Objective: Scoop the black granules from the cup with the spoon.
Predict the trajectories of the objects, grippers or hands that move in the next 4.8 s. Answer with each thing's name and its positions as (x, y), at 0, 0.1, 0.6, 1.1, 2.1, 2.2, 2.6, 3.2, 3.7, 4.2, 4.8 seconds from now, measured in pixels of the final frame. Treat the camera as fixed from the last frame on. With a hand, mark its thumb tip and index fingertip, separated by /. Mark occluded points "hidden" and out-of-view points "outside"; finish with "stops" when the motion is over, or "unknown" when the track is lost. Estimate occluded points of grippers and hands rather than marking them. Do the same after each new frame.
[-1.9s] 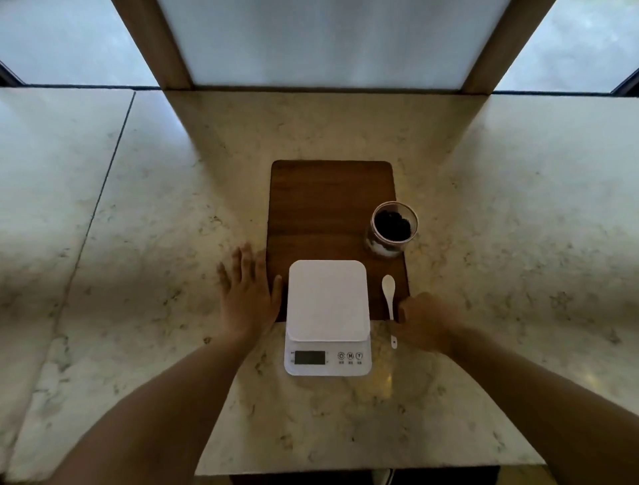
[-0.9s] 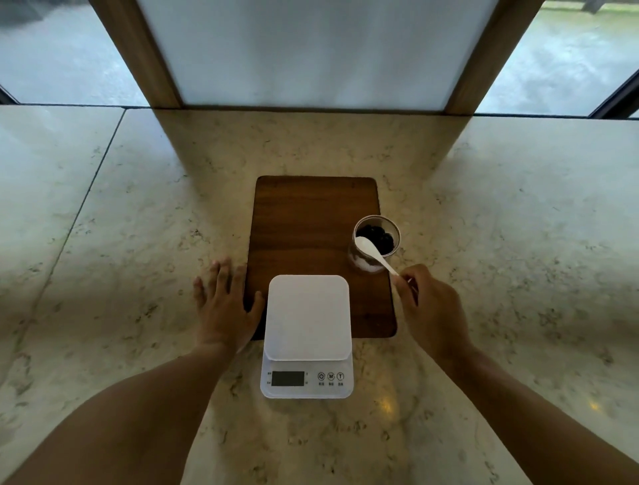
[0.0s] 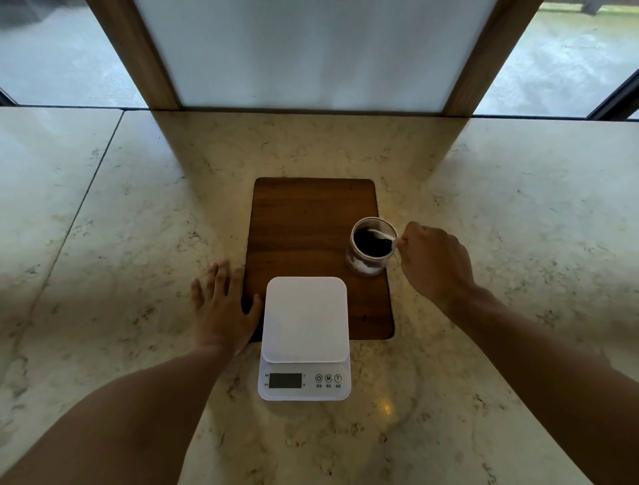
right hand: (399, 240)/(409, 243) (398, 241)/(406, 245) (397, 230)/(404, 233) (406, 232)/(403, 240) (402, 240)/(398, 247) (403, 241)/(398, 249) (404, 241)/(400, 253) (403, 242)/(401, 251) (403, 244)/(401, 252) (408, 241)/(407, 253) (402, 242)/(399, 254)

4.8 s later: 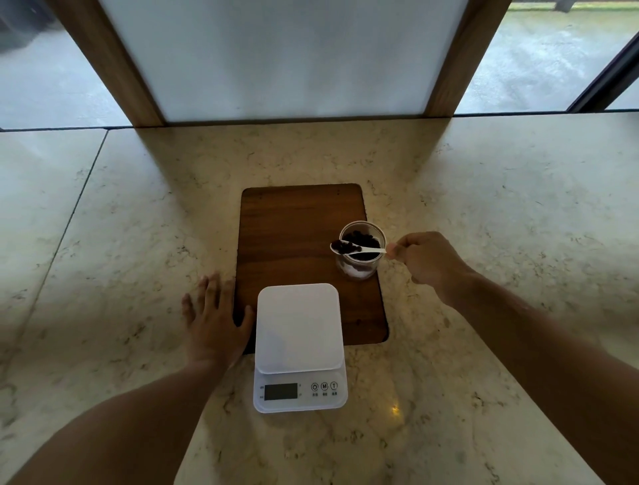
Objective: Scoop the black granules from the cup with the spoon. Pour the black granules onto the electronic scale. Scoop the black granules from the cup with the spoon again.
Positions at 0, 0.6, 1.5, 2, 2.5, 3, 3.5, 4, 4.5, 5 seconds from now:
white plastic spoon: (364, 249) (329, 309) (320, 301) (382, 241) (368, 237) (376, 227) (378, 247) stops
right hand: (388, 244)/(386, 257) (349, 300)/(346, 315) (347, 298)/(341, 305) (400, 238)/(401, 242) (378, 235)/(379, 235) (392, 222)/(391, 224) (390, 234)/(392, 241) (388, 236)/(391, 254) stops

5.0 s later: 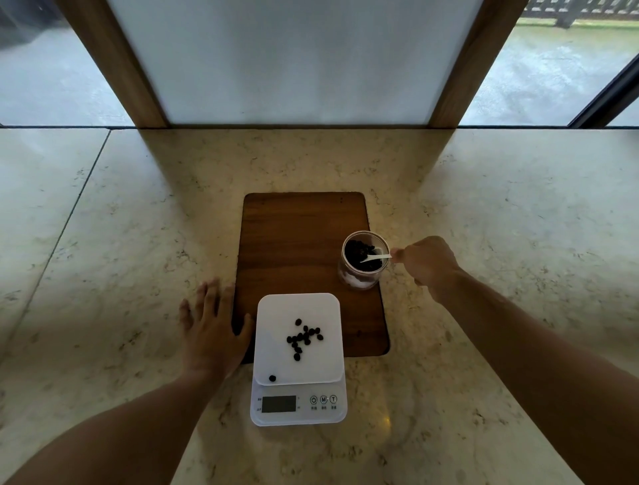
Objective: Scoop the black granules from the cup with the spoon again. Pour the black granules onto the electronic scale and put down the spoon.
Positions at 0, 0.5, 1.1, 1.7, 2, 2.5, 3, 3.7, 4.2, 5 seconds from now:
white plastic spoon: (378, 257) (377, 257) (380, 255) (357, 260) (340, 289) (321, 322) (314, 319) (367, 323) (359, 337) (362, 342)
right hand: (391, 251)/(400, 264) (392, 253)/(398, 263) (398, 252)/(402, 263) (381, 256)/(386, 266) (363, 281)/(362, 292) (342, 310)/(340, 323) (338, 313)/(334, 318) (389, 336)/(385, 336) (367, 358)/(368, 355) (360, 364)/(372, 358)

